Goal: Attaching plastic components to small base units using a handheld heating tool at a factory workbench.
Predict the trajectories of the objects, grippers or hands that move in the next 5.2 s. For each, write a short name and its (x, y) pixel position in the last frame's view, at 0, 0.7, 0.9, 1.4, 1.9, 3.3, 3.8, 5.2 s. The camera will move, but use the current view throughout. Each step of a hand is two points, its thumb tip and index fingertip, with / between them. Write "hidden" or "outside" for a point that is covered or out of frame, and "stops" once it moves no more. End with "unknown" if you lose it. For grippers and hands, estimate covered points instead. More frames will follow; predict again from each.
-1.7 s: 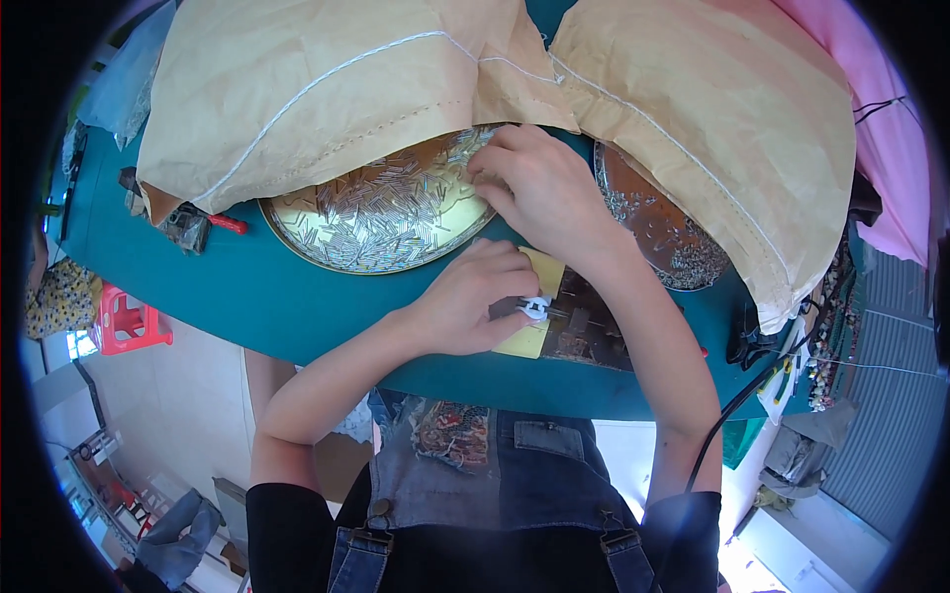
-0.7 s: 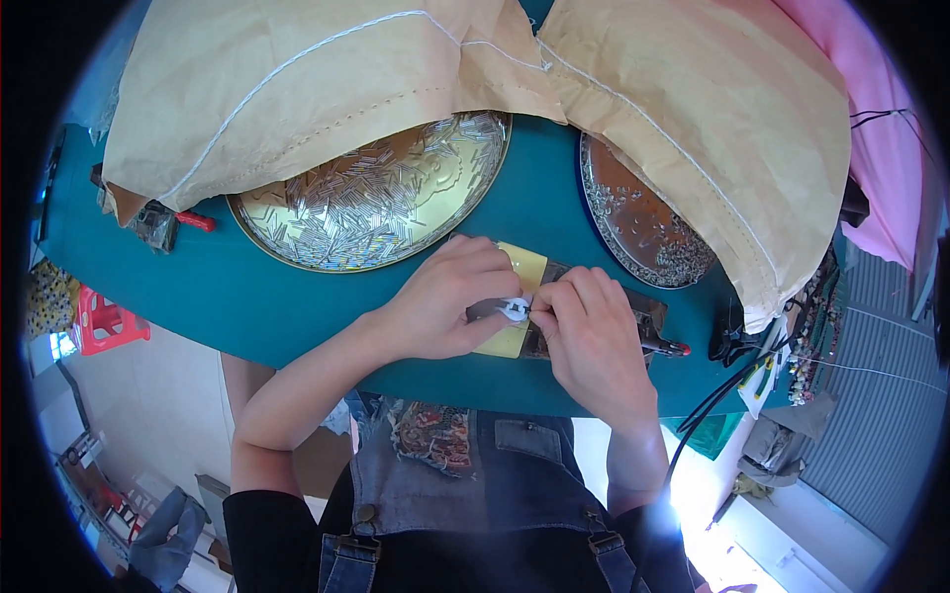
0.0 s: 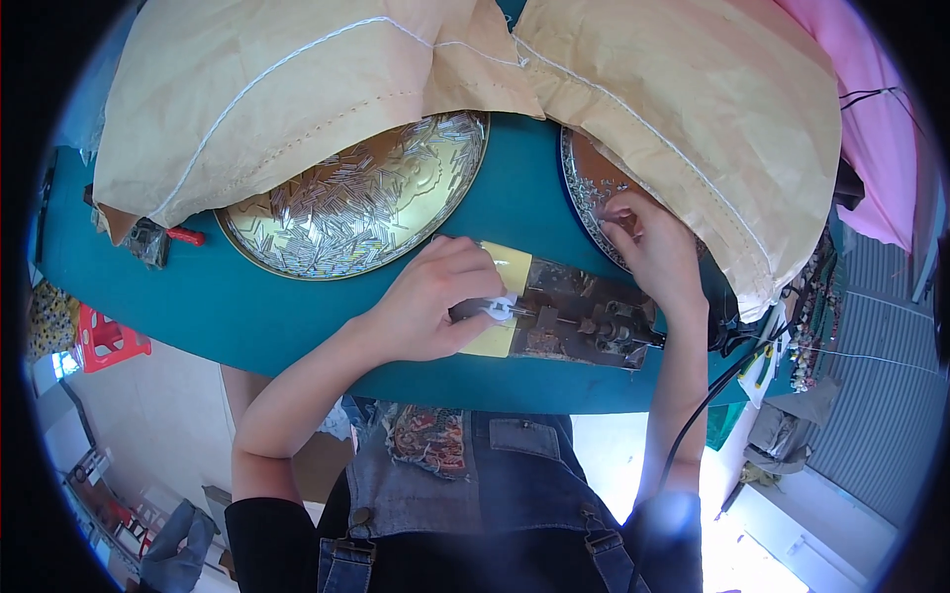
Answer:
white plastic clip: (500, 308) (500, 308) (502, 308) (497, 313) (492, 312) (495, 305) (487, 303) (461, 301)
left hand: (491, 320)/(498, 302) (487, 319)/(495, 300) (486, 319)/(490, 302) (495, 324)/(492, 302) (483, 321)/(491, 299) (488, 321)/(491, 297) (490, 312)/(491, 300) (471, 309)/(466, 293)
right hand: (610, 223)/(617, 207) (610, 228)/(615, 222) (573, 274)/(576, 267) (513, 314)/(507, 304) (517, 334)/(509, 319) (505, 321)/(503, 317) (600, 319)/(612, 293) (684, 323)/(689, 313)

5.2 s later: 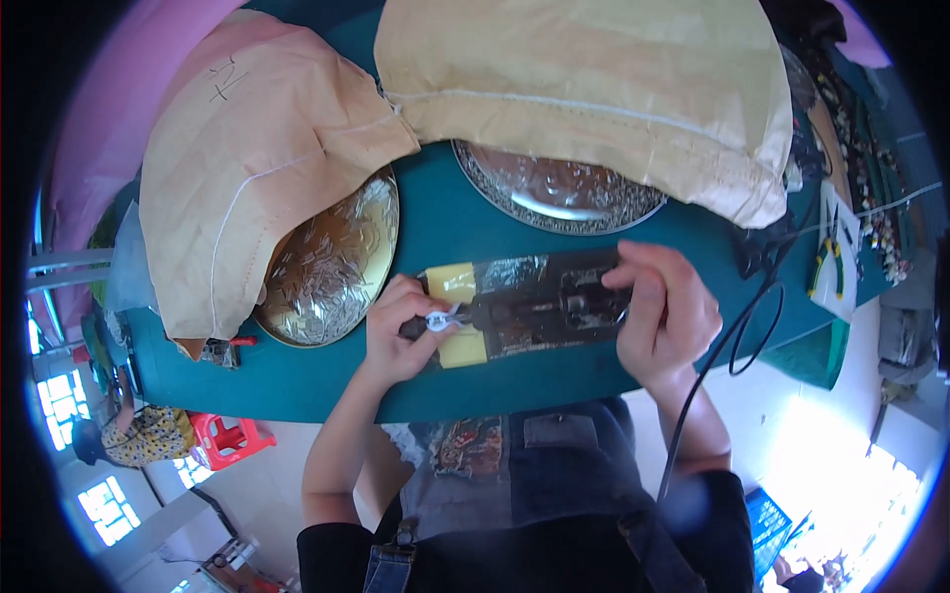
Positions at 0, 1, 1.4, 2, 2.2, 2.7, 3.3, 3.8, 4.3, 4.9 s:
white plastic clip: (439, 320) (362, 433) hidden hidden hidden hidden hidden hidden hidden hidden
white plastic clip half: hidden hidden hidden (353, 336) (443, 351) (465, 325) (456, 322) stops
white plastic clip half: hidden hidden hidden hidden hidden (536, 176) (452, 309) stops
left hand: (453, 324)/(439, 312) (376, 449)/(358, 425) (274, 342)/(262, 320) (353, 339)/(354, 330) (440, 354)/(439, 344) (454, 330)/(450, 323) (455, 329)/(431, 305) (454, 325)/(433, 302) (456, 329)/(437, 305) (456, 330)/(453, 302)
right hand: (628, 261)/(622, 248) (704, 222)/(705, 208) (670, 155)/(676, 132) (676, 154)/(678, 138) (658, 153)/(658, 139) (545, 155)/(538, 154) (451, 298)/(451, 293) (459, 310)/(455, 301) (460, 332)/(448, 308) (463, 330)/(450, 304)

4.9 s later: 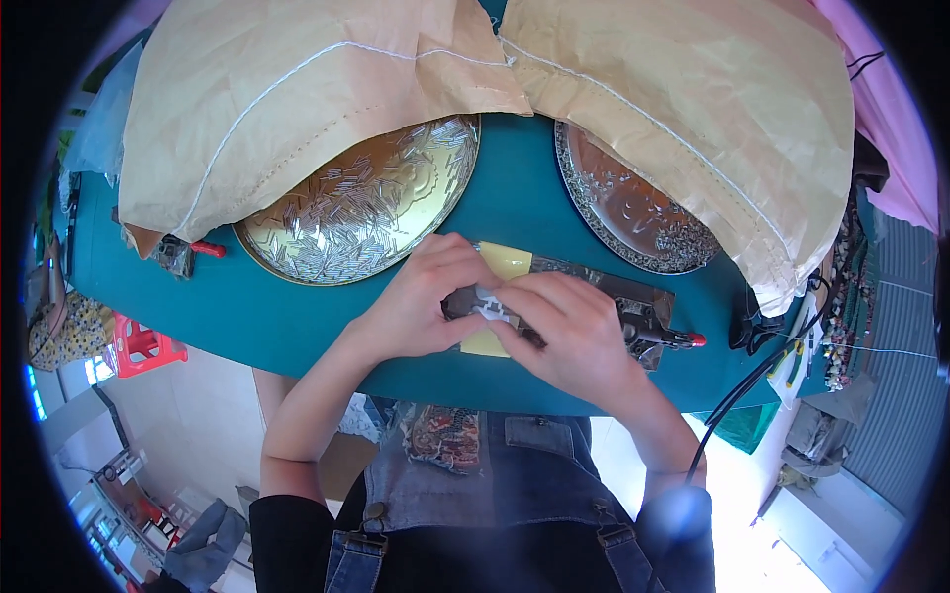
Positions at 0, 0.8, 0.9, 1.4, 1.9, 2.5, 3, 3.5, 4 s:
right hand: (500, 324)/(504, 295) (504, 321)/(503, 298) (503, 320)/(503, 297) (514, 322)/(511, 292) (509, 316)/(511, 303) (443, 187)/(445, 168) (429, 163)/(434, 153) (433, 164)/(431, 153) (443, 168)/(450, 158)

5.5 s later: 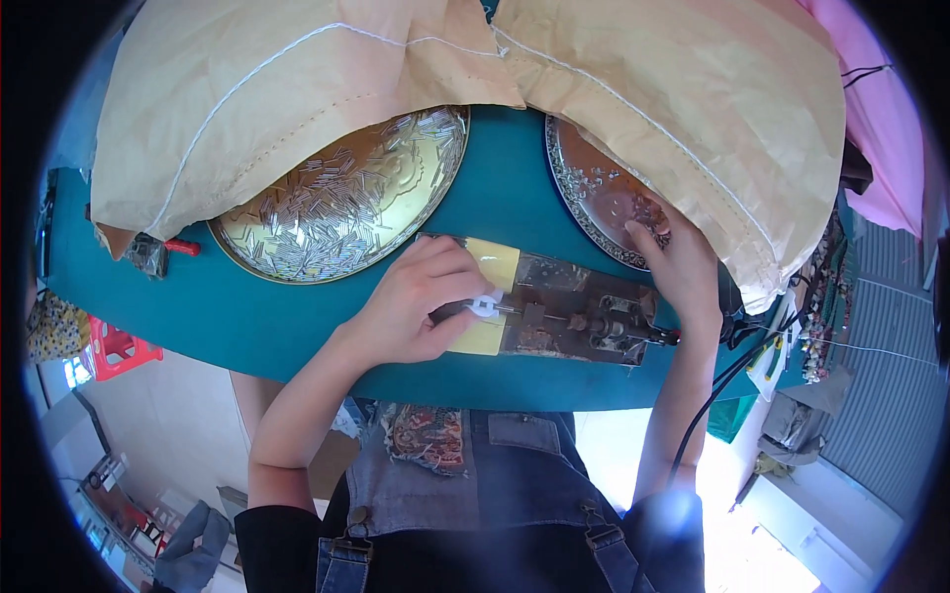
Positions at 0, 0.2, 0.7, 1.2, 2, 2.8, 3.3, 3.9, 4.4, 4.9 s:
small metal spring: hidden hidden hidden hidden hidden (546, 268) (528, 271) hidden hidden (490, 304)
right hand: (639, 226)/(652, 202) (644, 217)/(651, 207) (651, 209)/(656, 208) (642, 218)/(645, 216) (625, 181)/(636, 165) (554, 275)/(543, 260) (537, 268)/(535, 250) (500, 307)/(495, 297) (497, 322)/(485, 306) (505, 310)/(501, 299)

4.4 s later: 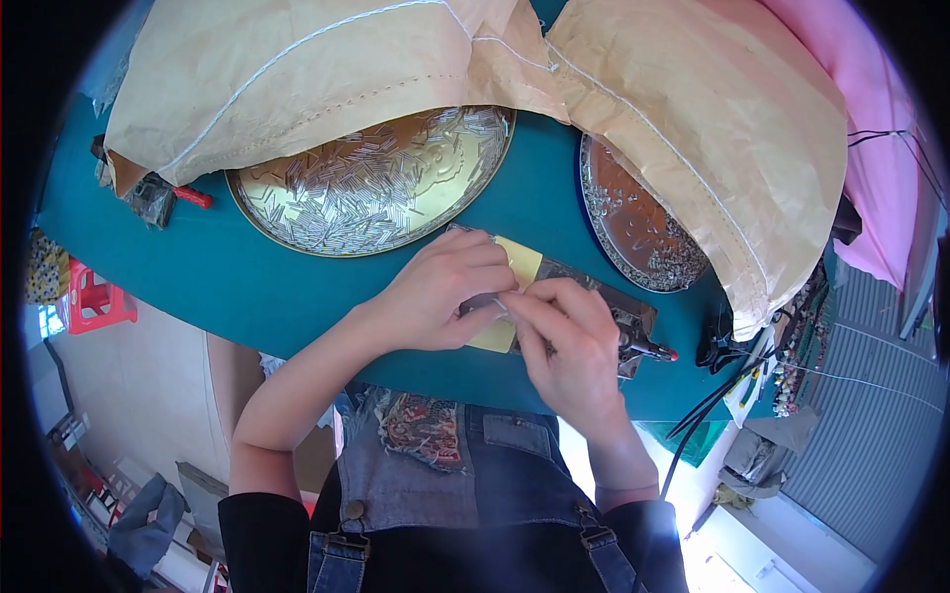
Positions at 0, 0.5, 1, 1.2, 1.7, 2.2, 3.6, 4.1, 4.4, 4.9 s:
right hand: (515, 319)/(508, 301) (525, 308)/(524, 296) (517, 304)/(519, 295) (517, 306)/(519, 299) (516, 318)/(515, 296) (515, 316)/(515, 306) (515, 304)/(522, 299) (512, 309)/(518, 298) (514, 314)/(518, 293) (513, 313)/(520, 285)

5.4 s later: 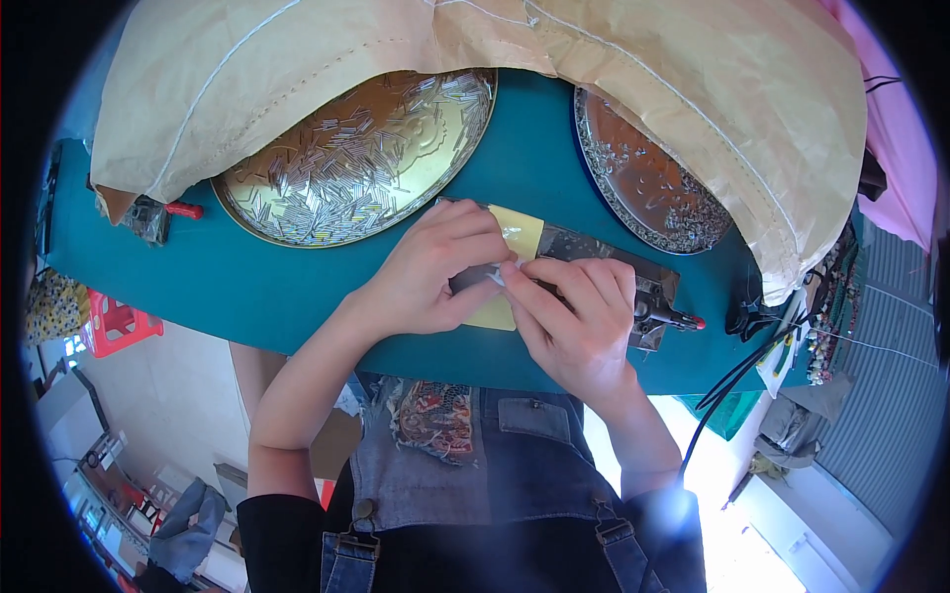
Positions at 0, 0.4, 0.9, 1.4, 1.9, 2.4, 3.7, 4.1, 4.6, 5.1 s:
white plastic clip half: (497, 280) (498, 281) (498, 279) (496, 281) (497, 285) (489, 300) (509, 288) (502, 282) (499, 280) (509, 287)
right hand: (520, 290)/(508, 272) (518, 295)/(508, 277) (516, 290)/(511, 281) (509, 292)/(509, 283) (512, 298)/(508, 287) (503, 316)/(504, 305) (534, 312)/(534, 298) (515, 301)/(513, 287) (523, 299)/(516, 285) (564, 291)/(571, 267)

